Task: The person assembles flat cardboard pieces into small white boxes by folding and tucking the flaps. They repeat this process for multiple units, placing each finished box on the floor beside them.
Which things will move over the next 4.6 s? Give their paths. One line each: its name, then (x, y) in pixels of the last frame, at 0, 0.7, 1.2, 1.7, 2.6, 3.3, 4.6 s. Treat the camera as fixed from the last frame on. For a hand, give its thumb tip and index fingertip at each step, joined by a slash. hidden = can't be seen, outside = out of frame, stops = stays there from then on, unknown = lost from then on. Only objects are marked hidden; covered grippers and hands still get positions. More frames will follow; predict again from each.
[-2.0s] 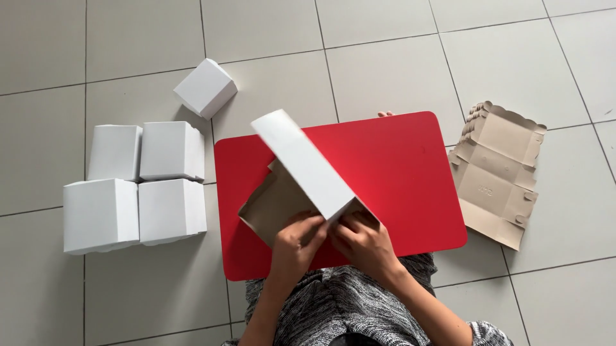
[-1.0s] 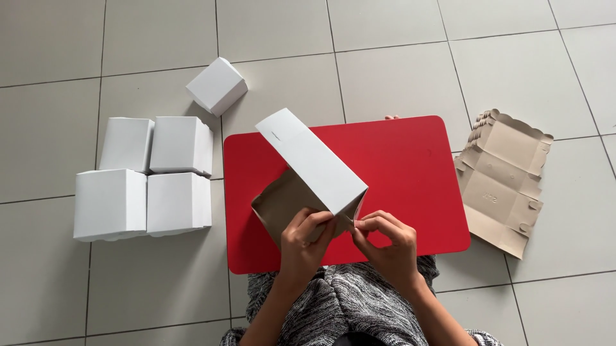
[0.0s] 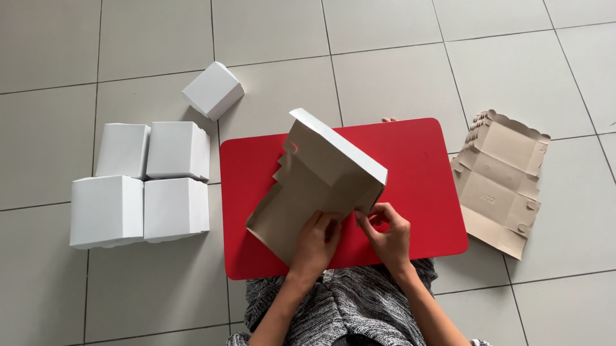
white cardboard box with brown interior: (316, 183) (308, 197) (309, 200) (319, 201) (339, 207) (326, 199) (348, 200)
left hand: (341, 226)/(341, 212) (339, 223)/(339, 217) (339, 226)/(342, 222) (344, 237)/(335, 213) (332, 227)/(348, 213) (359, 228)/(370, 222) (336, 197)/(341, 200)
right hand: (354, 215)/(366, 217) (359, 219)/(356, 219) (348, 228)/(351, 225) (348, 236)/(369, 217) (395, 243)/(368, 193) (369, 221)/(376, 192) (391, 202)/(386, 175)

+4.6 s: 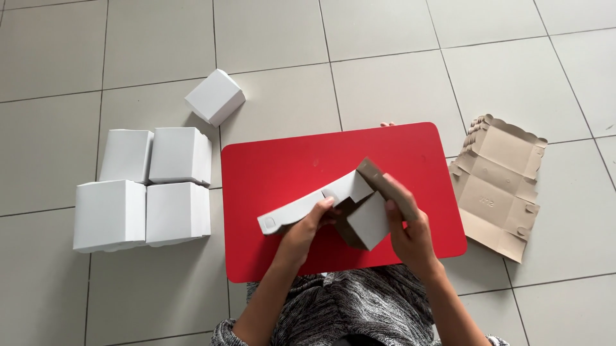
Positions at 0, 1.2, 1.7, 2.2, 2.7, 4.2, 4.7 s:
white cardboard box with brown interior: (346, 204) (338, 216) (336, 218) (338, 214) (340, 215) (336, 205) (339, 224)
left hand: (335, 201)/(340, 204) (342, 210)/(356, 220) (341, 213)/(345, 215) (370, 243)/(375, 237) (359, 234)/(364, 237) (350, 226)/(357, 228) (223, 237)/(238, 231)
right hand: (389, 206)/(384, 179) (355, 215)/(352, 209) (349, 218)/(342, 208) (350, 220)/(342, 198) (358, 234)/(367, 209) (361, 231)/(360, 221) (392, 200)/(386, 190)

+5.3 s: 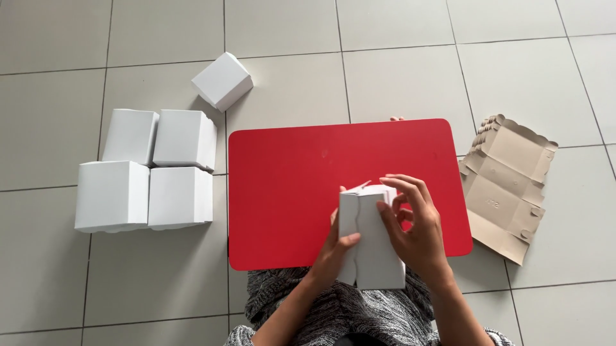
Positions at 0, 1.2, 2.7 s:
white cardboard box with brown interior: (371, 235) (346, 210) (239, 165)
left hand: (354, 233)/(342, 194) (344, 219)/(321, 175) (227, 186)/(197, 180)
right hand: (379, 206)/(381, 184) (357, 264)/(367, 198) (277, 151)/(268, 139)

